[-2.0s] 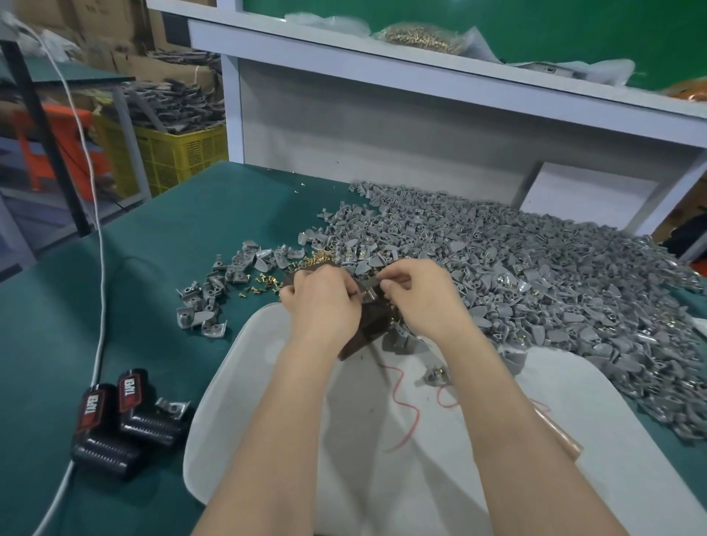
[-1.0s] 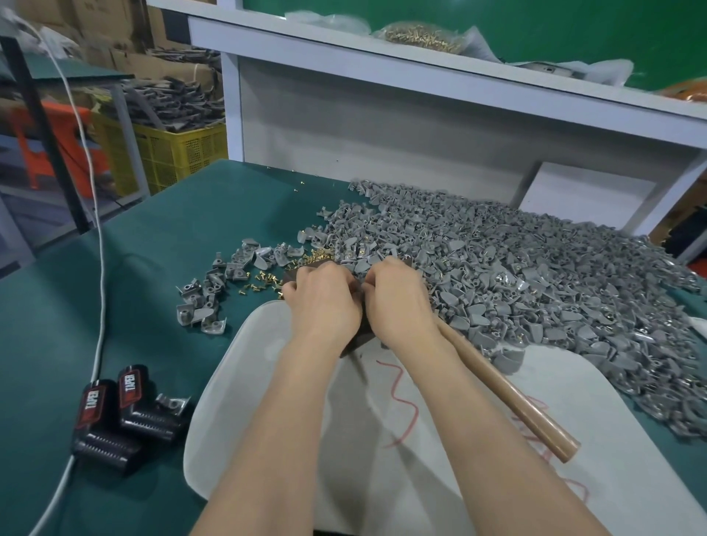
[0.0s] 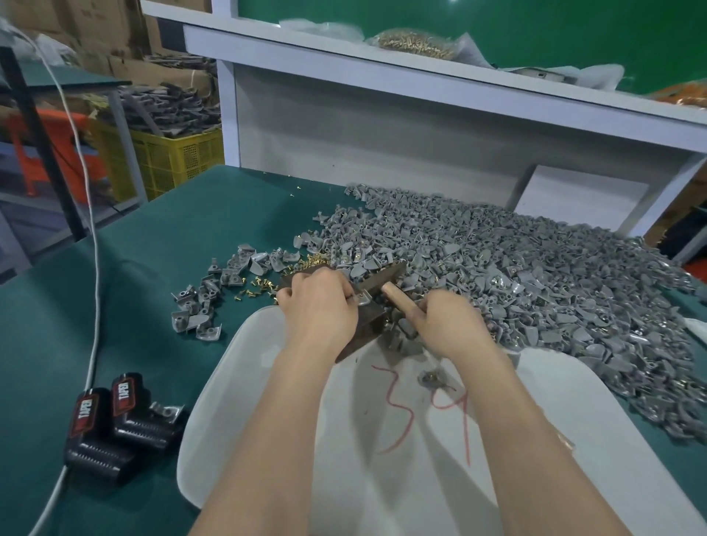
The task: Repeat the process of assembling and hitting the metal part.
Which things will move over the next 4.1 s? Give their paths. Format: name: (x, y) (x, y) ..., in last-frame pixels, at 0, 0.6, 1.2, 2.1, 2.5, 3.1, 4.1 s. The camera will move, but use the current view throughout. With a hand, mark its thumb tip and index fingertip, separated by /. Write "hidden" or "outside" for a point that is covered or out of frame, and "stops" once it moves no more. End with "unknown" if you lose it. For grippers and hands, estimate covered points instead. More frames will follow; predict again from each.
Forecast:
wooden-handled hammer: (464, 349) (470, 315) (473, 315) (467, 345) (465, 353) stops
small gray metal part: (362, 296) (360, 295) (359, 295) (365, 279) hidden hidden hidden
left hand: (345, 287)/(354, 293) (343, 290)/(351, 297) (340, 289)/(346, 300) (349, 269)/(353, 271) (245, 263)/(239, 246) (243, 272)/(234, 258) (254, 244)/(248, 239)
right hand: (404, 307)/(424, 325) (418, 267)/(419, 232) (427, 275)/(424, 232) (368, 269)/(356, 268) (383, 232)/(407, 201) (290, 259)/(282, 258) (276, 254)/(274, 257)

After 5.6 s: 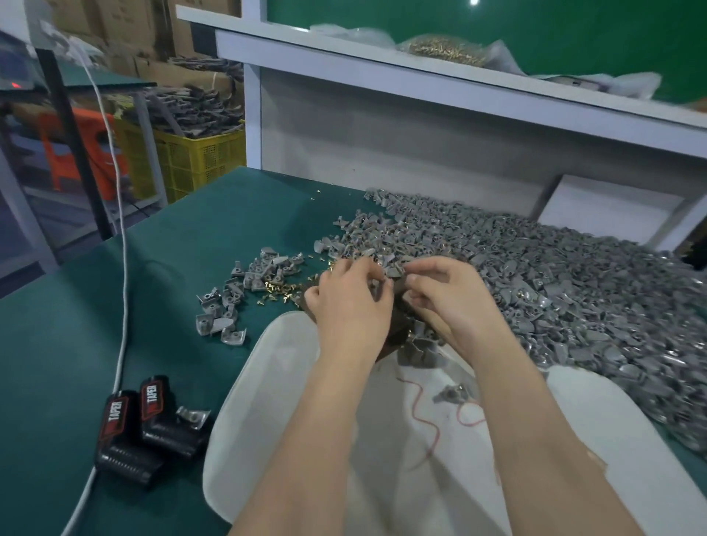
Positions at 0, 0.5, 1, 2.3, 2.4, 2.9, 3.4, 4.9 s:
small gray metal part: (392, 273) (383, 294) (394, 287) hidden hidden (384, 300) (379, 299) (384, 304)
left hand: (383, 272)/(382, 272) (358, 286)/(371, 289) (393, 278)/(398, 280) (363, 291)/(371, 300) (359, 294)/(372, 302) (363, 295)/(371, 302) (373, 294)/(374, 299) (367, 297)/(372, 306)
right hand: (407, 279)/(400, 269) (397, 292)/(391, 285) (396, 281)/(393, 274) (395, 295)/(387, 291) (394, 294)/(386, 288) (398, 291)/(387, 287) (383, 294)/(378, 297) (438, 318)/(446, 320)

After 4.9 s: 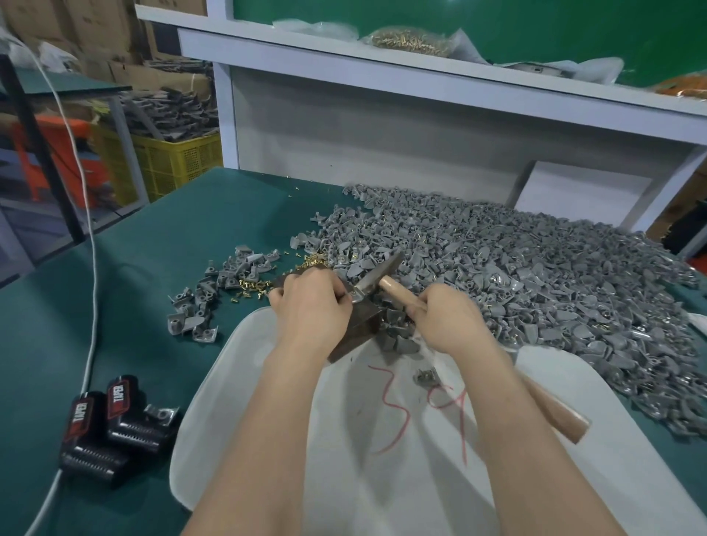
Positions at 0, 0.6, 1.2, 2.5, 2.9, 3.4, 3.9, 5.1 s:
wooden-handled hammer: (473, 346) (476, 329) (474, 338) hidden (444, 342) stops
small gray metal part: hidden hidden hidden hidden hidden (302, 243) (330, 245) hidden
left hand: (338, 288)/(344, 297) (339, 287)/(341, 299) (338, 287)/(342, 300) (276, 261)/(271, 244) (263, 271)/(254, 252) (264, 268)/(261, 247) (320, 244)/(322, 230) (242, 281)/(232, 264)
right hand: (410, 306)/(419, 308) (413, 278)/(397, 227) (405, 286)/(385, 237) (370, 226)/(387, 195) (295, 258)/(291, 244) (299, 255)/(297, 250) (331, 239)/(323, 239) (285, 261)/(278, 262)

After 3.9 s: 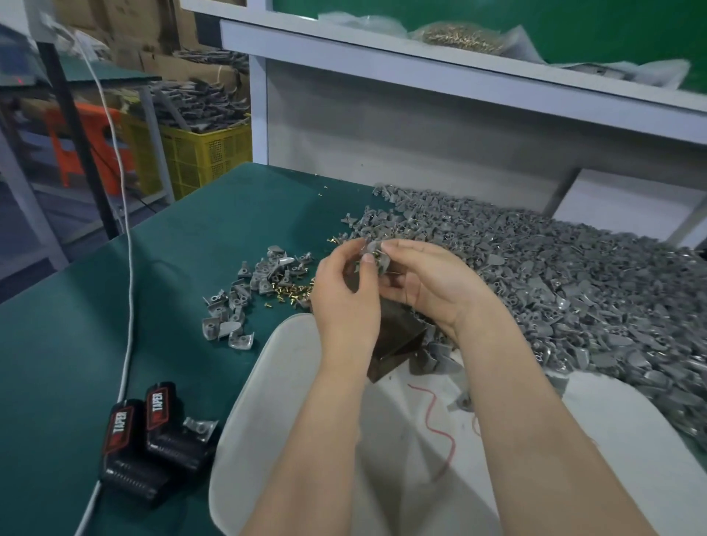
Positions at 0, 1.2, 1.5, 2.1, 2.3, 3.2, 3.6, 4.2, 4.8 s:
small gray metal part: hidden hidden (315, 235) (268, 254) (267, 255) (400, 291) (398, 304) (390, 298) (390, 299)
left hand: (366, 253)/(368, 239) (282, 287)/(272, 269) (292, 272)/(280, 248) (261, 263)/(261, 257) (257, 266)/(256, 264) (388, 286)/(389, 287) (381, 297)/(385, 299) stops
right hand: (377, 248)/(369, 248) (319, 265)/(313, 266) (312, 234)/(314, 239) (299, 287)/(306, 285) (288, 283)/(285, 280) (414, 275)/(412, 273) (408, 296)/(403, 293) (403, 298)/(395, 288) (402, 292)/(395, 298)

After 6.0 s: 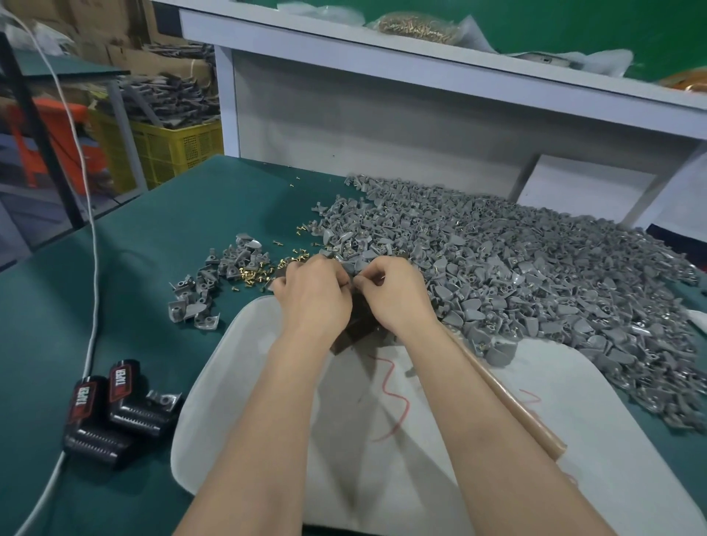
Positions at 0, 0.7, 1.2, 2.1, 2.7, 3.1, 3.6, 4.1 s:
wooden-handled hammer: (468, 357) (482, 325) (478, 303) (467, 336) (440, 330) stops
left hand: (339, 277)/(349, 283) (339, 278)/(345, 287) (339, 279)/(346, 289) (337, 266)/(344, 268) (217, 252)/(205, 233) (208, 263)/(198, 246) (296, 233)/(300, 217) (202, 264)/(195, 250)
right hand: (358, 276)/(355, 284) (425, 289)/(422, 261) (430, 272)/(423, 213) (413, 290)/(410, 273) (281, 247)/(282, 222) (256, 259)/(254, 258) (312, 230)/(307, 231) (273, 251)/(267, 237)

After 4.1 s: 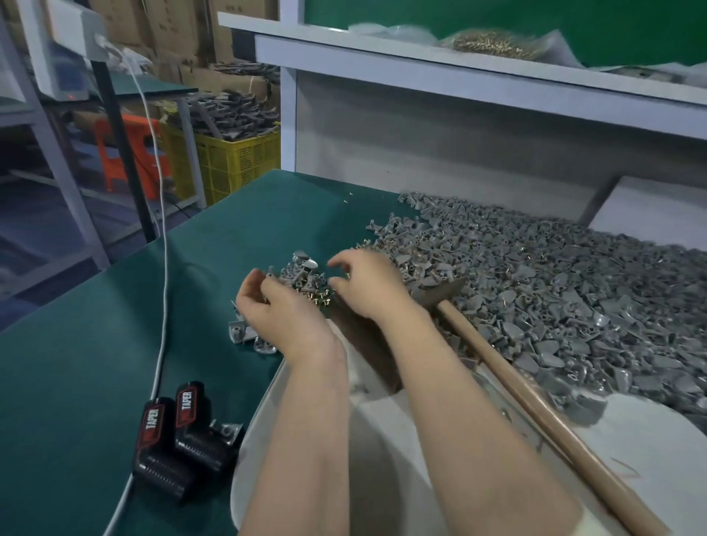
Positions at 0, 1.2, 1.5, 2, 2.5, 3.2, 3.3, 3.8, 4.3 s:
small gray metal part: hidden (382, 232) (391, 237) (293, 249) (270, 261) (331, 242) (384, 256) (417, 310) hidden
left hand: (267, 288)/(260, 272) (387, 229)/(386, 217) (393, 236)/(399, 228) (290, 252)/(288, 242) (273, 266)/(267, 268) (325, 244)/(319, 246) (380, 256)/(376, 256) (407, 310)/(407, 306) (392, 309)/(405, 322)

